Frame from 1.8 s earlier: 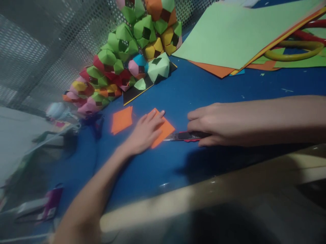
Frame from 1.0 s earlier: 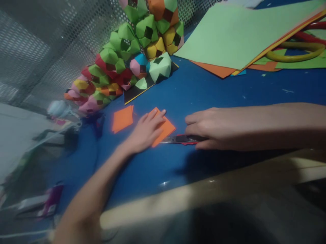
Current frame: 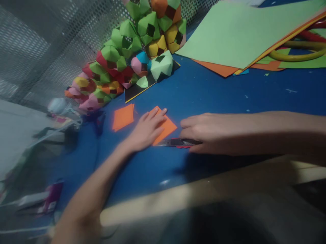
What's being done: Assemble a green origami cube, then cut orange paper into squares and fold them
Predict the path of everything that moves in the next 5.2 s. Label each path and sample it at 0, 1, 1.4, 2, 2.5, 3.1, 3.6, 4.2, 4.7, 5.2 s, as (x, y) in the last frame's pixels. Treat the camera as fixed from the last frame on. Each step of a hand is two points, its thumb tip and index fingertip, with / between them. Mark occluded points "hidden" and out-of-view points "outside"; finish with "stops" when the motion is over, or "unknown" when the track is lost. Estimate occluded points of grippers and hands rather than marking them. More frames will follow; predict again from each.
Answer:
red and black utility knife: (184, 143) hidden hidden (226, 96) (226, 96) (226, 96) (226, 96) (226, 96) (226, 96) (220, 91)
orange paper piece: (163, 126) (162, 127) (161, 128) (158, 127) (160, 123) (159, 124) (156, 123) (152, 132) (154, 115) (151, 114)
folded orange paper triangle: hidden hidden hidden hidden (173, 102) (178, 85) stops
left hand: (163, 127)/(168, 120) (162, 128)/(167, 119) (158, 124)/(159, 115) (167, 140)/(160, 110) (165, 134)/(160, 116) (154, 123)/(157, 119) (148, 120)/(147, 109) (147, 114)/(143, 104) (141, 112)/(137, 104) (139, 113)/(136, 107)

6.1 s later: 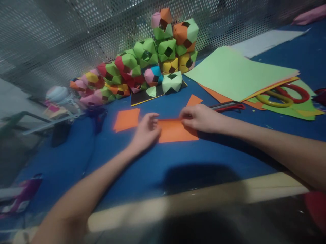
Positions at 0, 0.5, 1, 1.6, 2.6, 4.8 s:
orange paper piece: (176, 131) (180, 135) (183, 138) (181, 141) (178, 141) (181, 140)
left hand: (160, 129)/(159, 117) (163, 129)/(161, 118) (164, 133)/(166, 125) (163, 136)/(168, 134) (161, 140)/(164, 140) (166, 137)/(162, 139)
right hand: (182, 120)/(178, 122) (174, 120)/(172, 123) (173, 123)/(171, 126) (180, 137)/(183, 141) (186, 141)/(195, 148) unknown

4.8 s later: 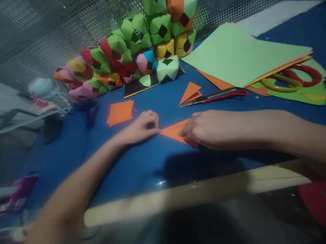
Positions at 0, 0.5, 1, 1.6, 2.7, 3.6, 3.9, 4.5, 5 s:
orange paper piece: (177, 132) (176, 132) (181, 136) (181, 135) (185, 141) (188, 134) (185, 133) (162, 99) (169, 120)
left hand: (161, 130)/(157, 132) (161, 127)/(163, 129) (167, 131)/(166, 131) (167, 131)/(167, 130) (189, 163)/(183, 146) (184, 146)/(175, 141) (167, 132)/(167, 131) (154, 114)/(154, 115) (161, 130)/(161, 130)

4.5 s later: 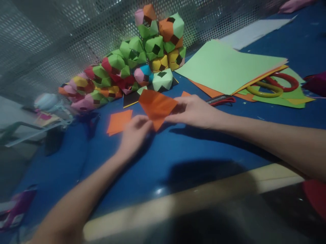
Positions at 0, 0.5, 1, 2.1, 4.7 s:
red and black utility knife: (215, 102) (215, 102) (215, 102) (215, 102) (196, 109)
orange paper piece: (157, 108) (166, 128) (165, 126) (164, 126) (153, 119)
left hand: (151, 122)/(151, 123) (159, 137)/(159, 137) (158, 136)/(156, 139) (155, 132)/(149, 139) (151, 127)/(146, 131)
right hand: (164, 119)/(163, 116) (172, 123)/(175, 127) (171, 130)/(176, 134) (173, 127)/(182, 132) (203, 109)/(205, 108)

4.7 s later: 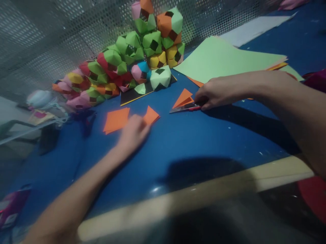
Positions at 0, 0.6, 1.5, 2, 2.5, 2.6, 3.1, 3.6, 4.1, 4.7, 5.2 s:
red and black utility knife: (194, 106) (178, 106) (178, 111) (179, 112) (176, 115) (176, 116) (175, 120) (173, 123) (172, 125) (170, 127) (169, 128)
left hand: (148, 125)/(144, 129) (145, 125)/(147, 127) (146, 122)/(150, 124) (146, 123)/(153, 121) (149, 122)/(155, 122) stops
right hand: (201, 107)/(203, 106) (183, 109)/(179, 108) (183, 113)/(173, 112) (182, 117)/(177, 115) (180, 119)/(175, 116) (181, 119)/(176, 117) (181, 123)/(176, 120) (179, 126)/(175, 126) (178, 129)/(174, 128) (175, 131)/(173, 130) (173, 132)/(172, 130)

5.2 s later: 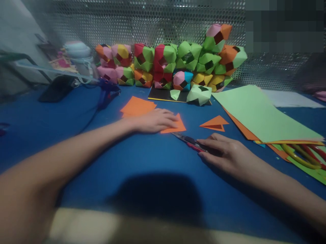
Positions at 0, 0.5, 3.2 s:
red and black utility knife: (195, 144) (193, 143) (184, 148)
left hand: (170, 126)/(177, 130) (171, 127)/(178, 130) (175, 130)/(175, 124)
right hand: (200, 150)/(193, 147) (199, 151)/(192, 148) outside

